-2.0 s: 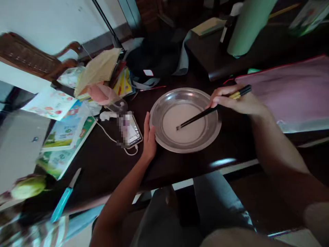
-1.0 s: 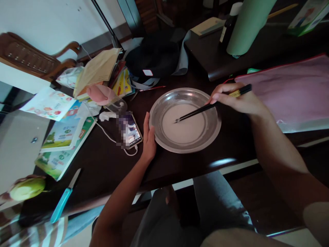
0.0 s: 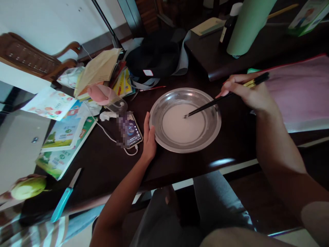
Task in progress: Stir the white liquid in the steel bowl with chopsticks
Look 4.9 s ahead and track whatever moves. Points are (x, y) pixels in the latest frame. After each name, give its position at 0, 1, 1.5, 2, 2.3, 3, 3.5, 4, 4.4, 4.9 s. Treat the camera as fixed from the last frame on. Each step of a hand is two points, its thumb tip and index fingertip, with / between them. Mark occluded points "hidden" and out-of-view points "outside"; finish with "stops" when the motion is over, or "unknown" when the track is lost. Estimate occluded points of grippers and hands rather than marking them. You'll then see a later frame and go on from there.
pair of black chopsticks with gold bands: (226, 96) (233, 95) (232, 97) (224, 103) (225, 97) (214, 110) (213, 108) (220, 100) (215, 103) (219, 100)
right hand: (221, 86)/(221, 96) (223, 85)/(225, 97) (223, 85)/(224, 98) (217, 92)/(219, 103) (219, 87)/(220, 98) (212, 101)/(212, 108) (213, 98)/(213, 106) (217, 91)/(218, 100) (214, 95)/(214, 102) (216, 91)/(216, 100)

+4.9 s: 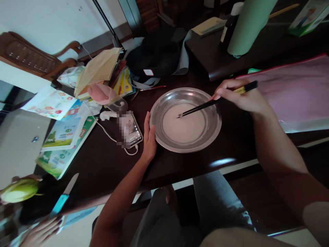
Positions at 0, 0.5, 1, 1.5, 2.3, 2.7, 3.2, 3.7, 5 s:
pair of black chopsticks with gold bands: (217, 101) (228, 96) (230, 98) (226, 101) (226, 97) (220, 99) (227, 97) (223, 103) (227, 99)
right hand: (215, 92)/(215, 101) (222, 85)/(222, 97) (222, 86)/(223, 98) (219, 90)/(220, 101) (219, 86)/(220, 97) (216, 89)/(216, 99) (220, 86)/(221, 97) stops

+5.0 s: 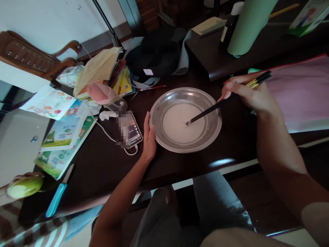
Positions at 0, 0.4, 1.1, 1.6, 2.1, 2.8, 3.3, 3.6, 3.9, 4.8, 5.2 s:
pair of black chopsticks with gold bands: (229, 98) (227, 95) (213, 108) (215, 103) (221, 100) (224, 102) (222, 104) (230, 95) (213, 106) (216, 107) (220, 106)
right hand: (222, 86)/(223, 98) (221, 84)/(221, 96) (211, 101)/(211, 107) (213, 95)/(213, 102) (217, 90)/(217, 100) (219, 91)/(220, 102) (217, 94)/(218, 105) (224, 82)/(223, 96) (211, 99)/(211, 107) (213, 99)/(214, 108) (216, 97)/(217, 107)

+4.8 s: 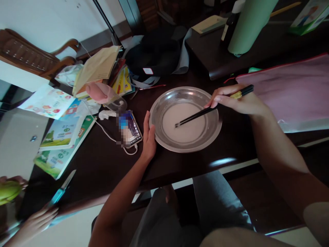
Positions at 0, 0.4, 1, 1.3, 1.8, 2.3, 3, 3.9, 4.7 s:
pair of black chopsticks with gold bands: (215, 107) (219, 106) (215, 104) (221, 106) (214, 109) (210, 110) (229, 98) (232, 98) (228, 97)
right hand: (212, 99)/(213, 108) (214, 97)/(216, 107) (213, 97)/(213, 105) (215, 97)/(217, 107) (211, 102)/(211, 110) (209, 104)/(209, 111) (222, 87)/(222, 100) (223, 87)/(225, 100) (221, 86)/(221, 99)

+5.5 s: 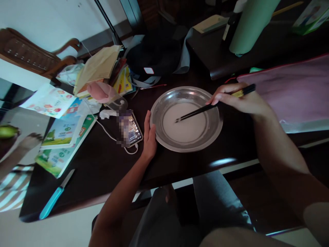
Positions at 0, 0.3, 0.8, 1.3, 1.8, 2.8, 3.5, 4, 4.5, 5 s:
pair of black chopsticks with gold bands: (215, 104) (219, 110) (214, 110) (214, 108) (217, 104) (225, 99) (222, 107) (218, 107) (215, 109) (216, 106)
right hand: (215, 96)/(214, 104) (214, 102)/(216, 111) (213, 105)/(212, 111) (213, 102)/(213, 109) (215, 97)/(215, 105) (221, 89)/(220, 99) (217, 97)/(217, 108) (216, 99)/(216, 107) (214, 102)/(214, 109) (215, 99)/(213, 106)

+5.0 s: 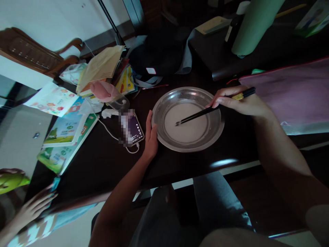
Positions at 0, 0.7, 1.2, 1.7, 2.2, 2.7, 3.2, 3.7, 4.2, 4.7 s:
pair of black chopsticks with gold bands: (216, 107) (233, 99) (227, 105) (221, 109) (217, 109) (216, 109) (216, 106) (219, 102) (226, 100) (235, 98)
right hand: (215, 100)/(214, 107) (226, 86)/(226, 100) (221, 93)/(221, 106) (217, 99)/(218, 109) (215, 101)/(214, 109) (214, 102)/(213, 109) (215, 99)/(213, 106) (217, 95)/(215, 103) (221, 90)/(220, 101) (227, 85)/(227, 99)

